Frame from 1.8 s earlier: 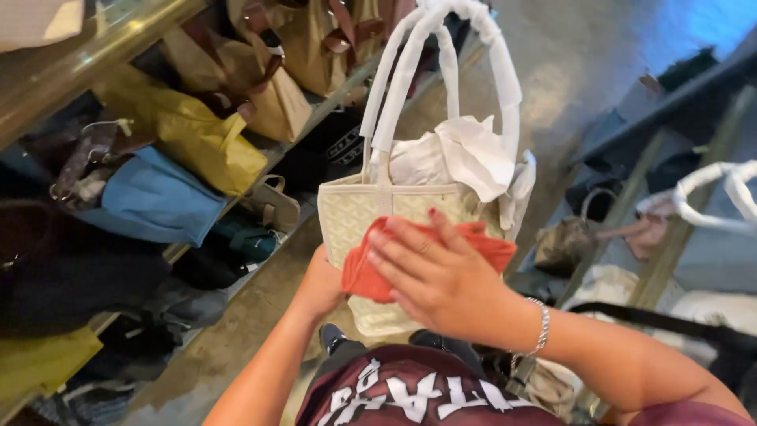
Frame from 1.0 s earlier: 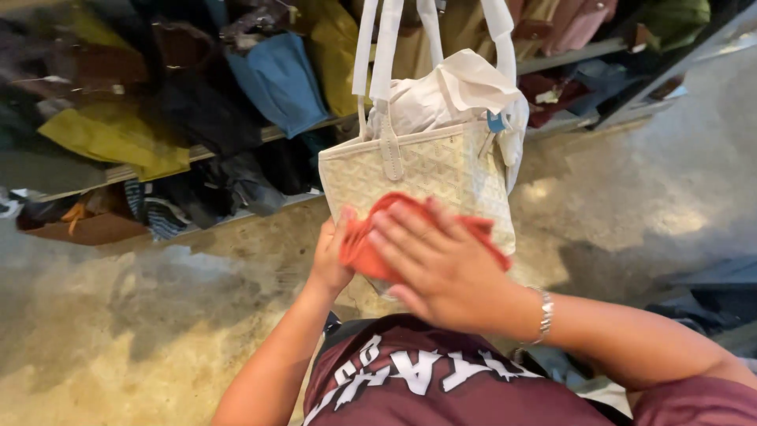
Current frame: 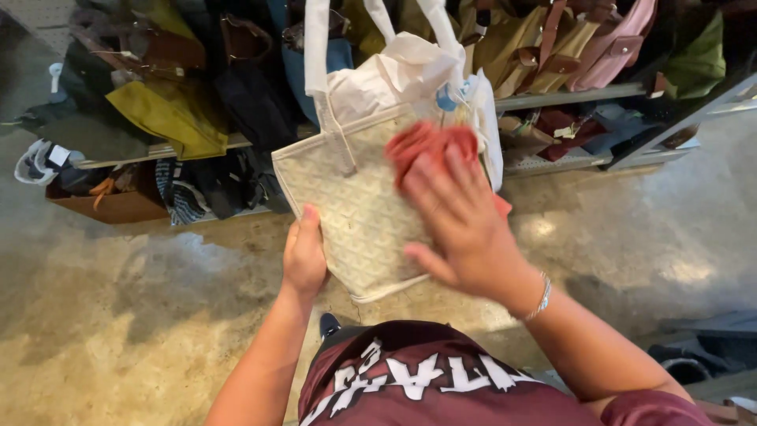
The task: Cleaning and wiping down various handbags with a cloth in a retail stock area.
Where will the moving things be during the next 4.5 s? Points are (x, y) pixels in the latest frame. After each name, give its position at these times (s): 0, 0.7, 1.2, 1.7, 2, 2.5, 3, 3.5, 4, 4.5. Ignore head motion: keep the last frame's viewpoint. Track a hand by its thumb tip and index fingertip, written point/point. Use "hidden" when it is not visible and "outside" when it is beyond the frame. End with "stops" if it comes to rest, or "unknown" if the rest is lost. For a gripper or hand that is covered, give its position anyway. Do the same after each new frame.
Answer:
cream patterned tote bag: (381, 195) (352, 179) (356, 191) (359, 177) (371, 164) (400, 167) (371, 165) (373, 188) (387, 150) (390, 180)
red cleaning cloth: (440, 160) (360, 204) (387, 151) (418, 130) (449, 131) (421, 129) (434, 183) (470, 161) (391, 203) (390, 220)
left hand: (309, 211)/(335, 196) (268, 193)/(300, 186) (279, 196)/(309, 192) (286, 192)/(319, 184) (305, 181)/(331, 167) (326, 181)/(352, 192) (299, 201)/(320, 208) (297, 209)/(321, 233) (305, 190)/(332, 189) (314, 203)/(333, 213)
right hand: (403, 244)/(409, 175) (338, 287)/(305, 232) (345, 224)/(336, 151) (357, 215)/(386, 129) (405, 187)/(453, 99) (348, 210)/(364, 123) (390, 247)/(423, 169) (439, 222)/(473, 132) (341, 272)/(337, 204) (347, 285)/(341, 228)

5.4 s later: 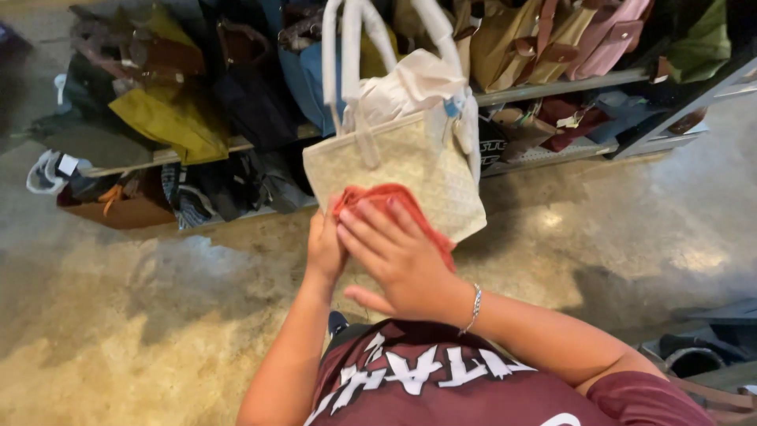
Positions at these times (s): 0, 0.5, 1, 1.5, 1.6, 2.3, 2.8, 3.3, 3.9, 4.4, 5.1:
cream patterned tote bag: (396, 183) (403, 204) (349, 195) (351, 190) (348, 194) (302, 189) (292, 183) (315, 187) (290, 175) (284, 176) (275, 177)
red cleaning cloth: (388, 215) (409, 214) (421, 180) (423, 173) (421, 175) (366, 161) (276, 152) (263, 115) (236, 179) (249, 189) (252, 105)
left hand: (327, 201)/(352, 204) (340, 206)/(362, 216) (289, 204)/(312, 202) (302, 197)/(311, 191) (294, 207)/(308, 190) (270, 251)/(282, 217) (254, 236)/(271, 195) (271, 245)/(282, 206) (246, 239)/(249, 197) (236, 243)/(251, 199) (234, 241)/(250, 194)
right hand: (345, 295)/(336, 228) (368, 277)/(363, 225) (417, 199)/(420, 154) (414, 185)/(426, 148) (421, 182)/(424, 147) (364, 183)/(364, 145) (262, 207)/(242, 159) (237, 190)/(221, 123) (224, 263)/(195, 203) (237, 259)/(220, 204) (259, 179)/(219, 115)

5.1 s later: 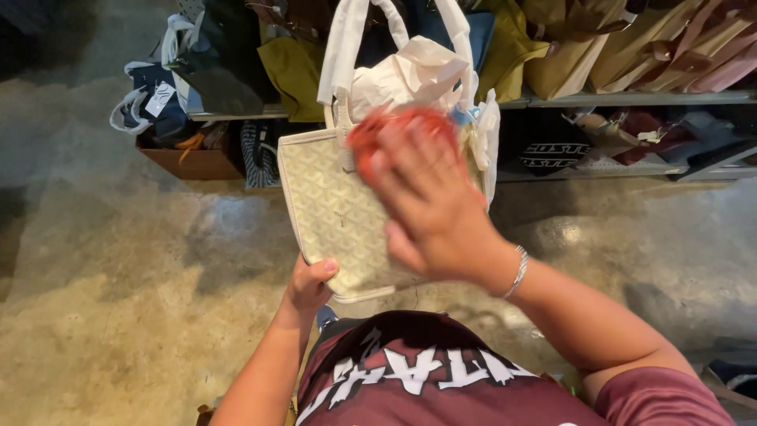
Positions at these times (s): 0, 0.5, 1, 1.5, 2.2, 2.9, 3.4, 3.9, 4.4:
cream patterned tote bag: (376, 204) (365, 198) (363, 190) (376, 202) (401, 197) (430, 182) (449, 120) (419, 192) (421, 204)
red cleaning cloth: (405, 144) (403, 182) (401, 214) (477, 155) (414, 192) (508, 138) (451, 243) (508, 254) (525, 176)
left hand: (328, 270)/(344, 216) (318, 267)/(331, 219) (315, 266)/(325, 218) (336, 271)/(334, 224) (359, 266)/(366, 228) (427, 261)/(415, 209) (447, 237)/(454, 193) (338, 254)/(353, 199) (355, 276)/(365, 233)
right hand: (390, 224)/(371, 155) (363, 270)/(359, 195) (367, 306)/(359, 230) (468, 213)/(473, 141) (367, 271)/(369, 199) (469, 177)/(510, 95) (476, 185)/(450, 199) (504, 187)/(498, 188) (520, 172)/(525, 144)

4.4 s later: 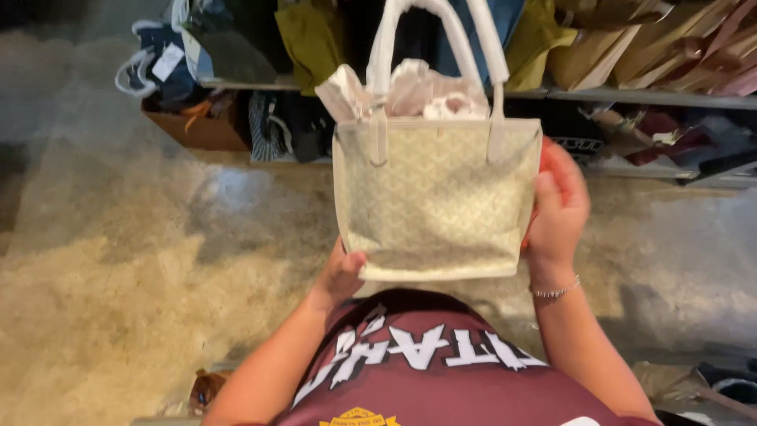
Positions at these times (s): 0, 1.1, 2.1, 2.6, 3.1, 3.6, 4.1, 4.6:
cream patterned tote bag: (435, 195) (364, 183) (298, 182) (258, 192) (293, 180) (338, 195) (326, 198) (323, 204)
red cleaning cloth: (544, 178) (332, 141) (315, 199) (261, 208) (285, 179) (338, 183) (321, 211) (352, 207)
left hand: (361, 260)/(374, 219) (340, 266)/(330, 217) (300, 280)/(276, 242) (258, 285)/(250, 262) (265, 269)/(267, 234) (294, 262)/(292, 218) (271, 255)/(280, 209) (274, 264)/(278, 214)
right hand: (540, 173)/(548, 145) (330, 243)/(297, 160) (338, 304)/(283, 224) (273, 305)/(218, 236) (289, 270)/(246, 205) (305, 263)/(284, 192) (282, 289)/(268, 217) (317, 260)/(348, 178)

